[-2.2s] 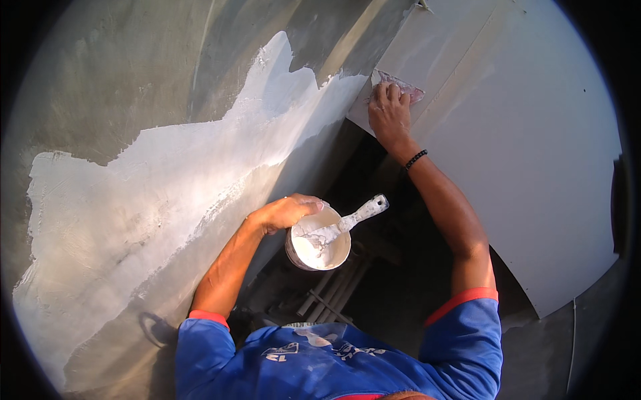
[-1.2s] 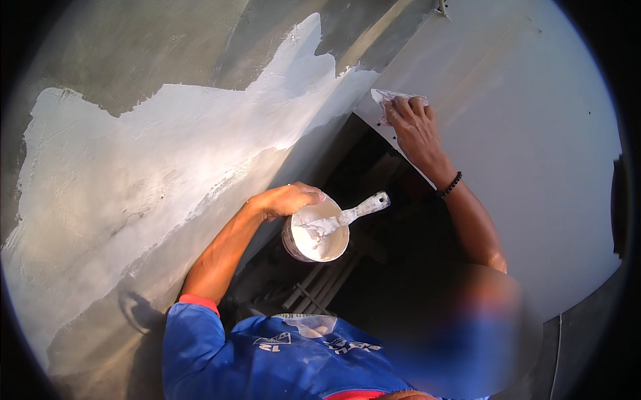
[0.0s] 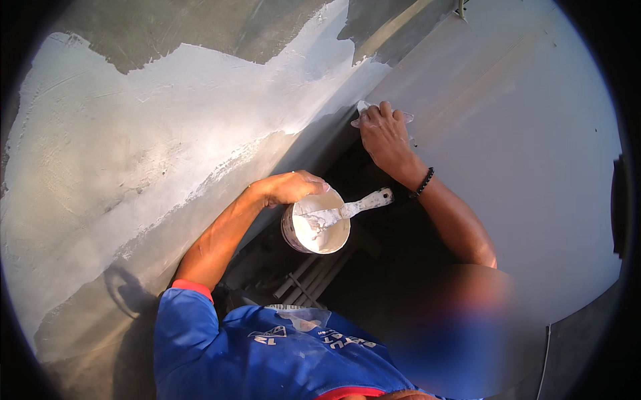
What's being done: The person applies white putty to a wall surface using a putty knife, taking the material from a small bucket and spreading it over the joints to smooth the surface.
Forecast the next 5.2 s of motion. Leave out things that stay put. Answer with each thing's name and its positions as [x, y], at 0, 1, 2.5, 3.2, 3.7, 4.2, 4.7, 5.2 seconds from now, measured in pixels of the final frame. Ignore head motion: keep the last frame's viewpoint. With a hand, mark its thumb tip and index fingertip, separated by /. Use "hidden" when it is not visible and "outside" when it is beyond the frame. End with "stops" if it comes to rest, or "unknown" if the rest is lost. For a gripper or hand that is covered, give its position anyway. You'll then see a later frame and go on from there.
small white putty bucket: [316, 222] [312, 219] [309, 219] [305, 215] [298, 211] [299, 211] [302, 218] [290, 215]
narrow white-handled putty knife: [348, 210] [345, 209] [339, 209] [333, 206] [327, 203] [327, 206] [332, 213] [308, 201]
wide red plastic scraper: [369, 113] [428, 61] [480, 126] [527, 133] [525, 130] [527, 127] [535, 104] hidden
left hand: [326, 187]/[328, 194] [321, 186]/[325, 192] [319, 185]/[323, 192] [315, 184]/[318, 190] [310, 183]/[311, 187] [313, 185]/[314, 186] [318, 189]/[320, 190] [300, 183]/[299, 188]
right hand: [368, 128]/[369, 119] [437, 83]/[430, 65] [490, 131]/[484, 124] [534, 140]/[530, 135] [533, 137]/[529, 133] [534, 132]/[530, 131] [545, 110]/[541, 105] [547, 111]/[544, 108]

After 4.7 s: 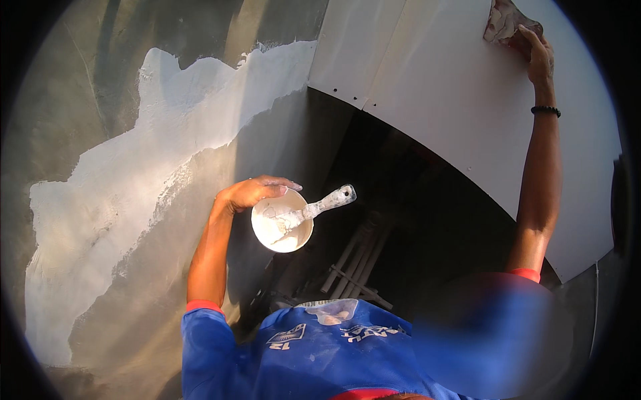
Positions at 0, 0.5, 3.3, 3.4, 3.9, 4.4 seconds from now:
small white putty bucket: [281, 221] [272, 220] [291, 180] [300, 181] [286, 185] [244, 189]
narrow white-handled putty knife: [311, 210] [290, 203] [322, 162] [332, 160] [316, 168] [268, 170]
wide red plastic scraper: [511, 24] hidden hidden hidden [486, 8] [503, 5]
left hand: [288, 190]/[298, 190] [271, 188]/[281, 193] [291, 136]/[302, 152] [296, 138]/[307, 156] [289, 147]/[299, 162] [239, 157]/[252, 167]
right hand: [524, 27]/[518, 24] [519, 22]/[516, 21] [510, 3]/[507, 7] outside/[479, 0] [495, 8]/[494, 10] [516, 8]/[513, 11]

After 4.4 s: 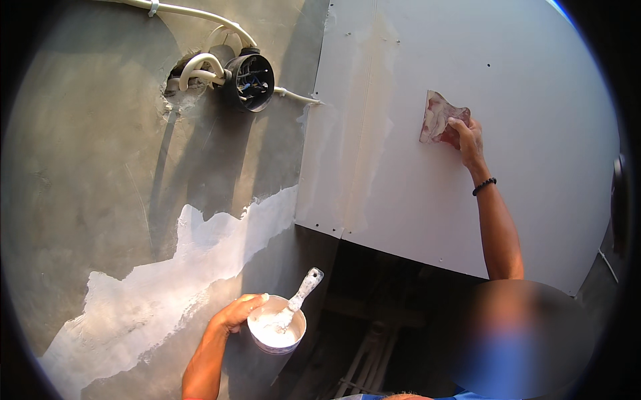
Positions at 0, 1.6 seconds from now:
wide red plastic scraper: [443, 120] [433, 130]
right hand: [451, 119]/[448, 121] [447, 134]/[444, 130]

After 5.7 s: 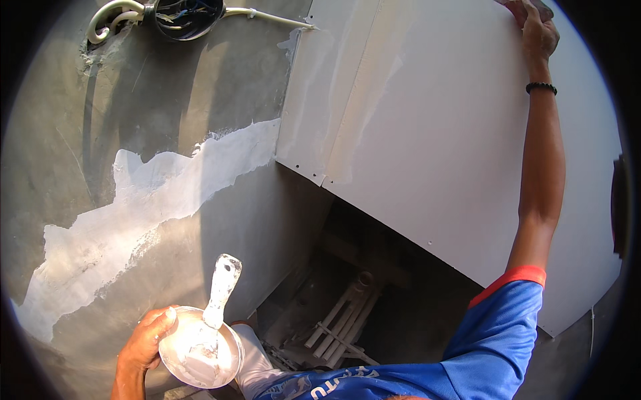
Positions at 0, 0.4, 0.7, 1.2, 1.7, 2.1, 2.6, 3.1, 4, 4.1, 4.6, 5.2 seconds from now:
small white putty bucket: [200, 348] [198, 343] [190, 343] [195, 342] [219, 345] [226, 307] [276, 282] [317, 148] [299, 264] [271, 269] [198, 312] [237, 287]
narrow white-handled putty knife: [213, 315] [206, 307] [197, 307] [203, 309] [225, 317] [238, 282] [302, 230] [359, 107] [351, 193] [314, 201] [225, 247] [271, 218]
wide red plastic scraper: [523, 8] [516, 2] [519, 1] [526, 17] [531, 32] [523, 30] [523, 32] [518, 24] [517, 17] [519, 17] [521, 16] outside
left hand: [170, 309]/[190, 315] [165, 308]/[185, 315] [155, 308]/[176, 316] [162, 314]/[182, 319] [184, 322]/[193, 322] [202, 288]/[216, 292] [247, 229]/[263, 239] [293, 84]/[316, 113] [257, 170]/[284, 205] [228, 186]/[257, 219] [155, 251]/[187, 266] [199, 218]/[230, 237]

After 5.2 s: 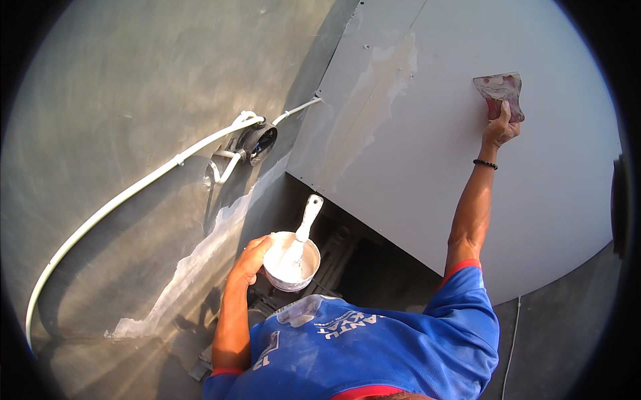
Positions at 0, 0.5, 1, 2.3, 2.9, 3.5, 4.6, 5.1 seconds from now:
small white putty bucket: [290, 262] [363, 188] [443, 136] [440, 123] [444, 125] [436, 124] [437, 131] [437, 124]
narrow white-handled putty knife: [302, 233] [392, 172] [473, 132] [471, 127] [474, 126] [453, 125] [455, 126] [459, 122]
wide red plastic scraper: [500, 95] [497, 89] [503, 91] [511, 91] [532, 101] [484, 144] [483, 148] [487, 154]
left hand: [272, 236]/[282, 239] [370, 150]/[368, 165] [459, 107]/[451, 120] [461, 98]/[452, 110] [462, 98]/[450, 107] [461, 102]/[446, 111] [467, 110]/[454, 117] [464, 103]/[449, 110]
right hand: [506, 103]/[504, 98] [509, 100]/[506, 97] [515, 99]/[508, 95] [523, 103]/[513, 94] [543, 113]/[534, 104] [495, 136]/[486, 124] [494, 140]/[493, 145] [499, 152]/[492, 153]

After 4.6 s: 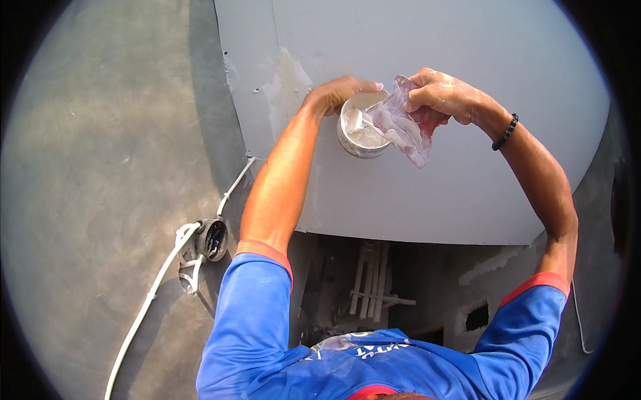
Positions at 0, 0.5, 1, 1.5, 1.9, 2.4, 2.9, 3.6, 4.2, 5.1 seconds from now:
small white putty bucket: [365, 126] [360, 119] [363, 116] [370, 117] [372, 116] [375, 115] [376, 114] [379, 113] [375, 116] [369, 119]
narrow white-handled putty knife: [365, 121] [367, 113] [378, 84] outside outside outside outside outside outside [418, 119]
wide red plastic scraper: [407, 122] [414, 124] [431, 119] [318, 4] outside outside outside outside outside [448, 181]
left hand: [379, 87]/[374, 100] [372, 82]/[365, 96] [367, 84]/[366, 93] [370, 82]/[366, 92] [371, 80]/[369, 89] [372, 80]/[370, 89] [374, 80]/[372, 88] [374, 80]/[374, 87] [373, 82]/[371, 90] [372, 83]/[368, 96]
right hand: [412, 107]/[416, 111] [425, 114]/[421, 118] [445, 106]/[434, 105] outside outside outside outside outside outside [459, 161]/[448, 164]

